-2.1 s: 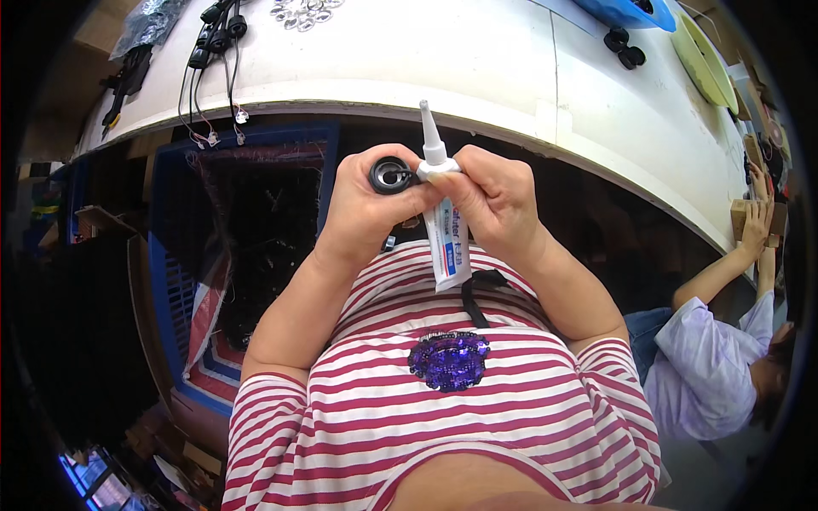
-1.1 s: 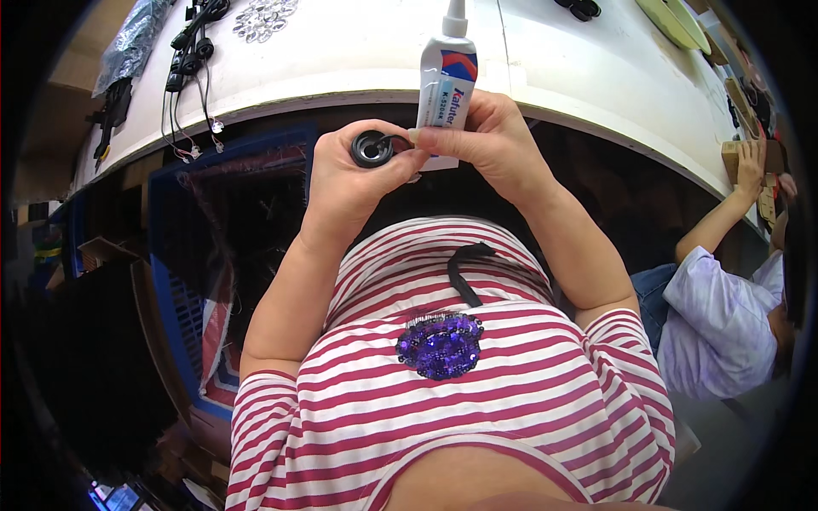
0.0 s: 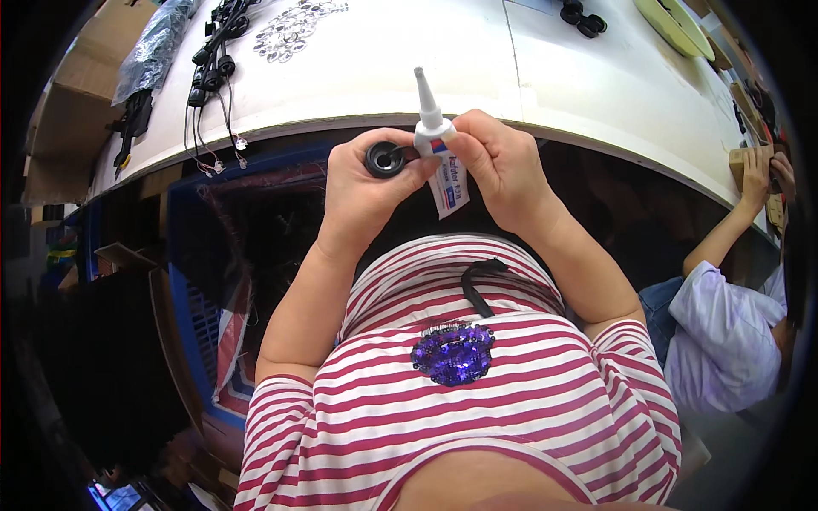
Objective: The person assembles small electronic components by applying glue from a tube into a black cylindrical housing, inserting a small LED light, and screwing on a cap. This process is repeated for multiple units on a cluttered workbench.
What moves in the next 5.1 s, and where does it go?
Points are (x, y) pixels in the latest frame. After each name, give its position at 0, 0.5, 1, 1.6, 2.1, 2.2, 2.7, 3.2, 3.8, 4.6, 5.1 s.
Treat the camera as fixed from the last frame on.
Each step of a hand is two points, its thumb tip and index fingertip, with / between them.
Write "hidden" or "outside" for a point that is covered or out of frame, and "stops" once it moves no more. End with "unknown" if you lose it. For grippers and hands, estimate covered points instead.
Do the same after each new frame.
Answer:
white glue tube: (440, 156) (446, 182) (449, 191) (509, 166) (544, 189) (537, 195) (518, 208) (490, 231) (492, 206) (494, 52) (481, 21)
black gooseneck LED lamp with cylindrical housing: (385, 160) (393, 168) (393, 170) (382, 159) (387, 181) (392, 185) (400, 183) (399, 183) (404, 176) (401, 139) (380, 132)
left hand: (432, 163)/(430, 145) (443, 172)/(437, 159) (442, 177)/(438, 161) (405, 166)/(396, 142) (431, 188)/(406, 190) (434, 198)/(408, 192) (416, 196)/(406, 185) (422, 199)/(411, 185) (425, 189)/(419, 173) (423, 163)/(424, 130) (400, 160)/(390, 97)
right hand: (446, 137)/(453, 145) (436, 161)/(455, 161) (437, 163)/(457, 167) (502, 115)/(484, 143) (507, 141)/(517, 195) (495, 148)/(505, 202) (466, 163)/(476, 219) (435, 195)/(439, 222) (434, 176)/(441, 207) (486, 9)/(486, 27) (460, 16)/(469, 25)

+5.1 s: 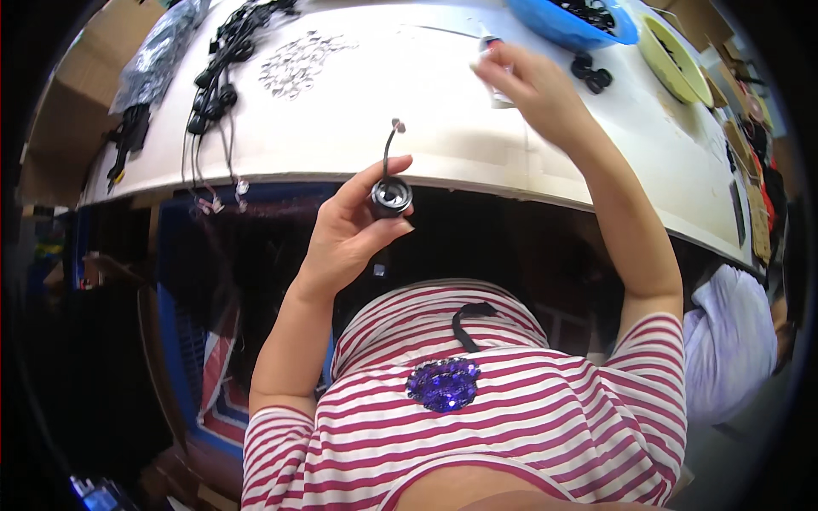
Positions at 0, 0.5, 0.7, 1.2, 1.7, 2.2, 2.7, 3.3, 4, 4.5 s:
black gooseneck LED lamp with cylindrical housing: (391, 195) (384, 177) (391, 175) (385, 188) (305, 143) (299, 130) (371, 172) (415, 188) (382, 147) (389, 188)
small clear lens: hidden hidden hidden hidden hidden (382, 76) (404, 105) (416, 182) (380, 151) (386, 183)
left hand: (410, 226)/(403, 158) (406, 214)/(376, 131) (415, 217)/(393, 131) (403, 223)/(404, 163) (320, 159)/(319, 117) (312, 148)/(310, 105) (372, 200)/(395, 165) (401, 200)/(433, 179) (341, 185)/(412, 147) (383, 221)/(411, 155)
right hand: (479, 73)/(484, 79) (411, 265)/(409, 259) (409, 268)/(414, 265) (429, 284)/(432, 276) (350, 42)/(347, 33) (378, 77)/(387, 76) (411, 107)/(416, 93) (430, 192)/(409, 167) (406, 263)/(409, 258) (597, 94)/(600, 84)

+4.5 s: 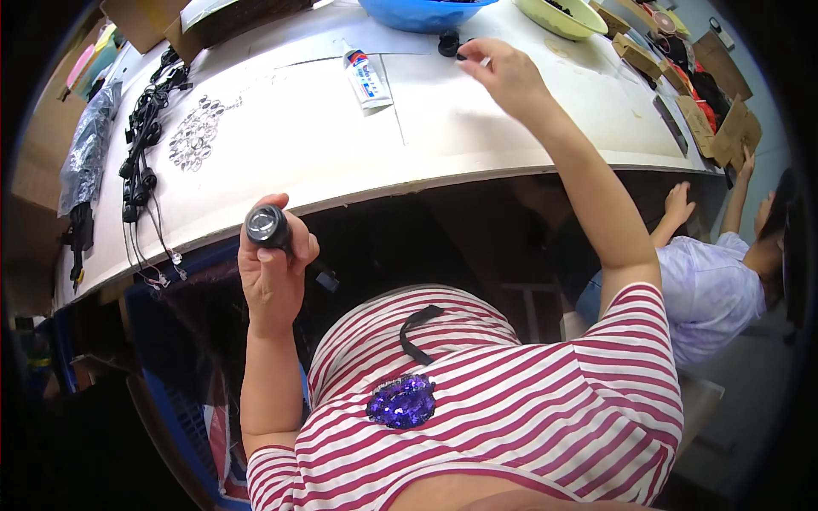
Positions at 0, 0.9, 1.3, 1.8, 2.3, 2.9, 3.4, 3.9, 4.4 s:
black gooseneck LED lamp with cylindrical housing: (267, 226) (325, 233) (343, 244) (346, 248) (358, 245) (352, 245) (354, 248) (356, 239) (356, 234)
small clear lens: (263, 222) (325, 228) hidden hidden hidden hidden hidden hidden hidden
black ring cap: (465, 51) (422, 105) (352, 235) (355, 242) (362, 237) (360, 238) (364, 241) (361, 234) (359, 228)
left hand: (264, 255)/(283, 191) (321, 256)/(341, 224) (354, 263)/(358, 253) (360, 265)/(357, 244) (372, 266)/(368, 245) (368, 263)/(367, 244) (367, 268)/(368, 249) (369, 261)/(367, 234) (367, 258)/(366, 234)
right hand: (462, 64)/(465, 54) (422, 121)/(416, 99) (368, 252)/(329, 222) (370, 260)/(342, 229) (367, 264)/(356, 227) (373, 255)/(346, 220) (378, 254)/(353, 226) (379, 247)/(353, 215) (375, 240)/(350, 208)

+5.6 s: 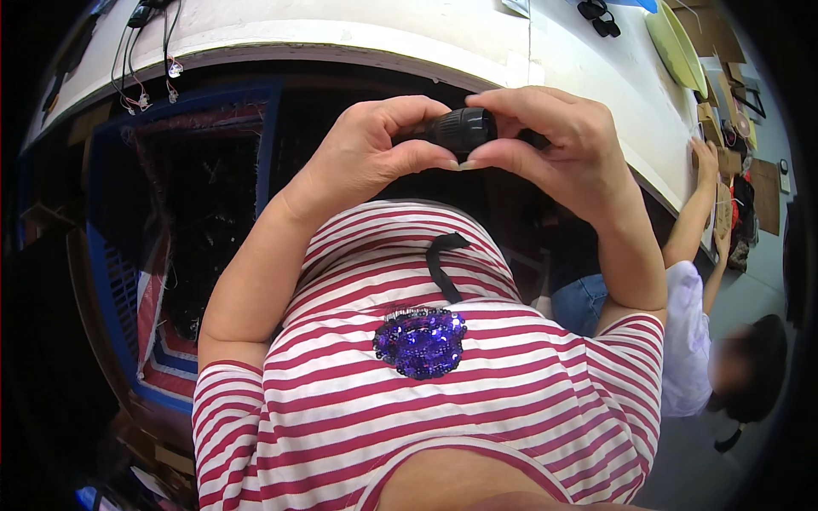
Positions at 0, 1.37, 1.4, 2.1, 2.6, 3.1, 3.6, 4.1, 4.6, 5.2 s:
black gooseneck LED lamp with cylindrical housing: (446, 132) (429, 105) (426, 110) (293, 22) outside (668, 89) (685, 82) stops
black ring cap: (477, 129) (468, 96) (468, 93) (288, 5) outside (644, 34) (681, 72) stops
left hand: (448, 161)/(454, 133) (435, 132)/(431, 104) (434, 133)/(428, 105) (262, 28)/(319, 18) outside (390, 74)/(390, 45) unknown
right hand: (484, 157)/(477, 105) (449, 136)/(465, 89) (442, 132)/(461, 86) (398, 165)/(396, 156) (542, 154)/(560, 132) (671, 122)/(680, 122) (558, 30)/(566, 15) (444, 2)/outside outside outside

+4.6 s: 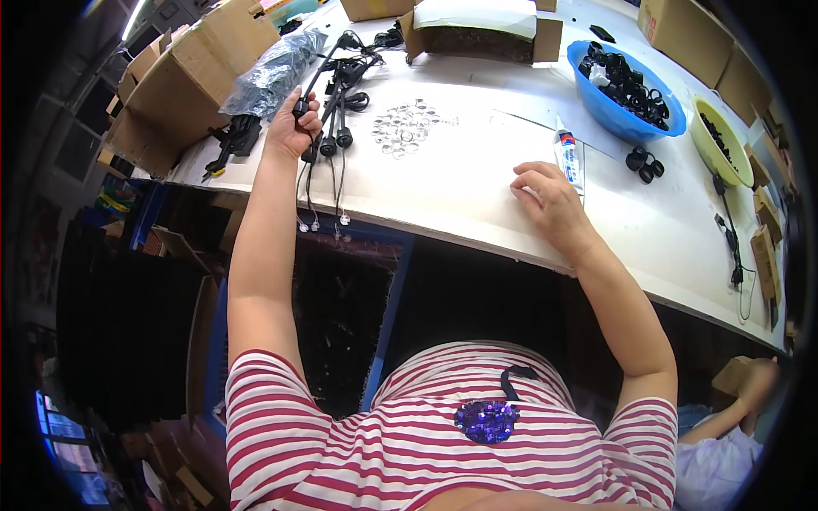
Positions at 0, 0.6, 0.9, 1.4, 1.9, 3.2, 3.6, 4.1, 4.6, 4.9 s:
black gooseneck LED lamp with cylindrical housing: (302, 107) (242, 130) (276, 205) (393, 204) (361, 194) hidden (513, 315) (533, 317) (535, 323) (530, 319)
left hand: (292, 86)/(306, 94) (239, 106)/(255, 112) (295, 172)/(302, 194) (359, 237)/(396, 198) (327, 220)/(358, 176) (512, 319)/(511, 290) (469, 275)/(467, 266) (483, 286)/(484, 281) (488, 306)/(489, 300) (490, 291)/(496, 289)
right hand: (522, 190)/(523, 188) (529, 182)/(531, 157) (504, 232)/(515, 179) (492, 310)/(505, 299) (490, 307)/(493, 300) (484, 284)/(486, 276) (495, 289)/(497, 287) (502, 291)/(504, 297) (509, 298)/(506, 304) (513, 294)/(505, 295)

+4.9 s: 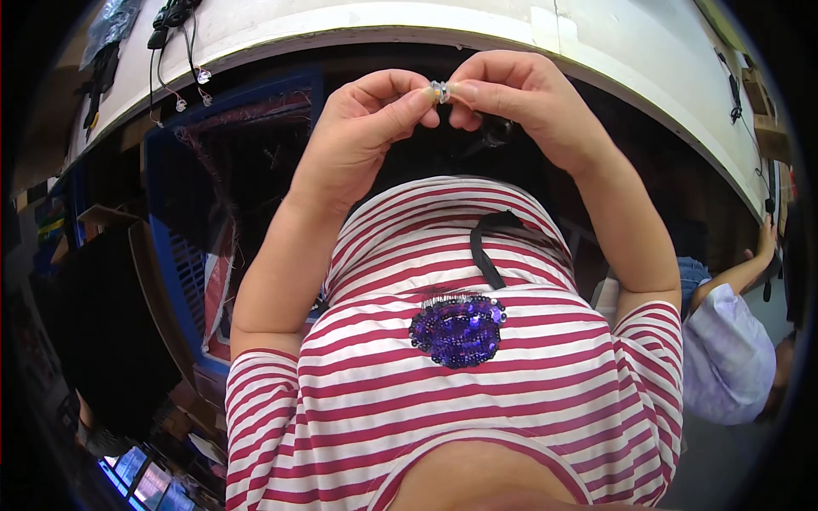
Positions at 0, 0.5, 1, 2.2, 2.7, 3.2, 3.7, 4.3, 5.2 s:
white glue tube: outside outside outside outside outside outside (494, 60) (452, 120) (462, 147)
black gooseneck LED lamp with cylindrical housing: (496, 129) hidden hidden (409, 81) (345, 62) (376, 36) (390, 117) (377, 111) (396, 117)
left hand: (421, 94)/(431, 92) (425, 106)/(426, 110) (439, 88)/(434, 106) (425, 106)/(428, 61) (393, 63)/(384, 63) (436, 42)/(427, 30) (444, 127)/(441, 115) (437, 115)/(432, 92) (455, 129)/(446, 115)
right hand: (460, 90)/(448, 97) (454, 99)/(444, 95) (479, 101)/(478, 84) (453, 68)/(449, 66) outside outside (446, 88)/(445, 77) (447, 93)/(459, 104) (443, 119)/(475, 130)

